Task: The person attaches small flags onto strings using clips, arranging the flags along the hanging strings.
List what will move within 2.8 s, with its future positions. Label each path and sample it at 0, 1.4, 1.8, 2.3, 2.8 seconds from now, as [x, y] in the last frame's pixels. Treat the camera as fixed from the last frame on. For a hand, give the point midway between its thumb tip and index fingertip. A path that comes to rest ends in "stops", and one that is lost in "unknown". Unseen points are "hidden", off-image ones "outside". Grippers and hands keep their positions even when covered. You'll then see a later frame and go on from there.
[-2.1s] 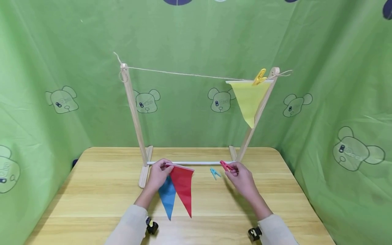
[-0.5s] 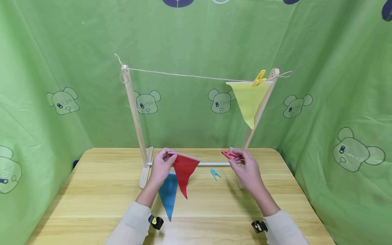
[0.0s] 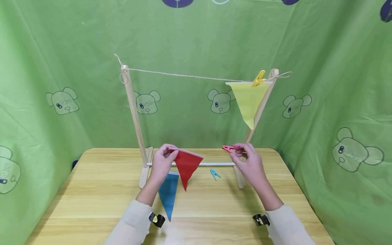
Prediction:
red triangular flag: [187, 165] [192, 151] [194, 146] [195, 142] hidden
red clothespin: [229, 149] [232, 128] [232, 122] [232, 117] hidden
left hand: [188, 149] [192, 135] [194, 131] [194, 126] unknown
right hand: [241, 150] [245, 129] [246, 123] [246, 118] unknown

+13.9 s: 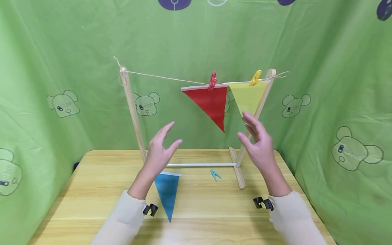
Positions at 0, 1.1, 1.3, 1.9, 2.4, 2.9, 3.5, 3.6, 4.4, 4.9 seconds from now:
left hand: [188, 130] [178, 155] [177, 158] [174, 166] [173, 171] [172, 171] [171, 172] [171, 172] [172, 175] [172, 176]
right hand: [250, 124] [242, 150] [240, 153] [231, 164] [228, 169] [226, 173] [225, 175] stops

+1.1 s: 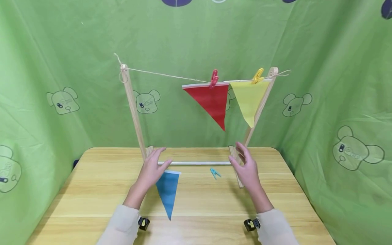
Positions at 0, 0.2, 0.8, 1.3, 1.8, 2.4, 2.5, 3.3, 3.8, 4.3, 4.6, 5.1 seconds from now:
left hand: [178, 153] [177, 156] [174, 165] [173, 169] [172, 170] [171, 170] [171, 170] [172, 173] stops
right hand: [242, 148] [240, 152] [231, 163] [228, 168] [226, 171] [225, 174] stops

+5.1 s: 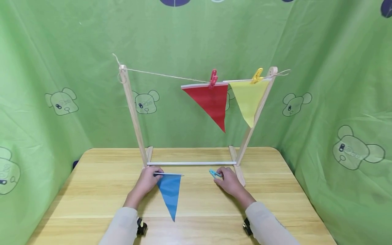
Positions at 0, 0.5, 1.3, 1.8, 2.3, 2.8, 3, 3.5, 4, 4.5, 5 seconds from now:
blue triangular flag: [170, 191] [170, 190] [170, 189] [171, 188] [170, 186] [169, 181] [169, 179] [166, 175] [166, 168] [166, 162] [166, 158]
light blue clothespin: [215, 174] [215, 174] [216, 175] [216, 175] [215, 170] [216, 161] [216, 159] [213, 153] [208, 146] [207, 141] [207, 134]
left hand: [173, 174] [173, 174] [172, 172] [172, 171] [172, 168] [173, 166] [172, 164] [171, 161] [172, 156] [171, 152] [173, 148]
right hand: [225, 176] [225, 176] [227, 175] [226, 174] [225, 170] [228, 161] [227, 159] [225, 153] [221, 147] [221, 141] [221, 135]

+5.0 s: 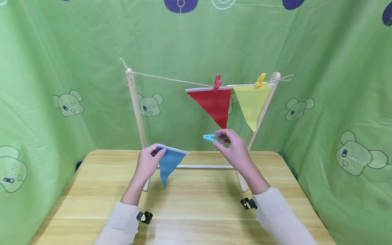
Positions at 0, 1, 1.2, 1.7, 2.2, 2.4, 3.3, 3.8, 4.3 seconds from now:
blue triangular flag: [169, 161] [166, 147] [166, 144] [169, 139] [169, 132] [170, 129] [169, 119] [169, 114] hidden
light blue clothespin: [210, 137] [206, 124] [206, 122] [207, 114] [202, 106] [201, 103] [193, 87] [188, 79] hidden
left hand: [176, 150] [170, 134] [169, 132] [169, 123] [168, 115] [168, 113] [166, 101] [165, 95] unknown
right hand: [224, 139] [220, 125] [220, 122] [221, 115] [216, 107] [215, 103] [206, 87] [200, 79] unknown

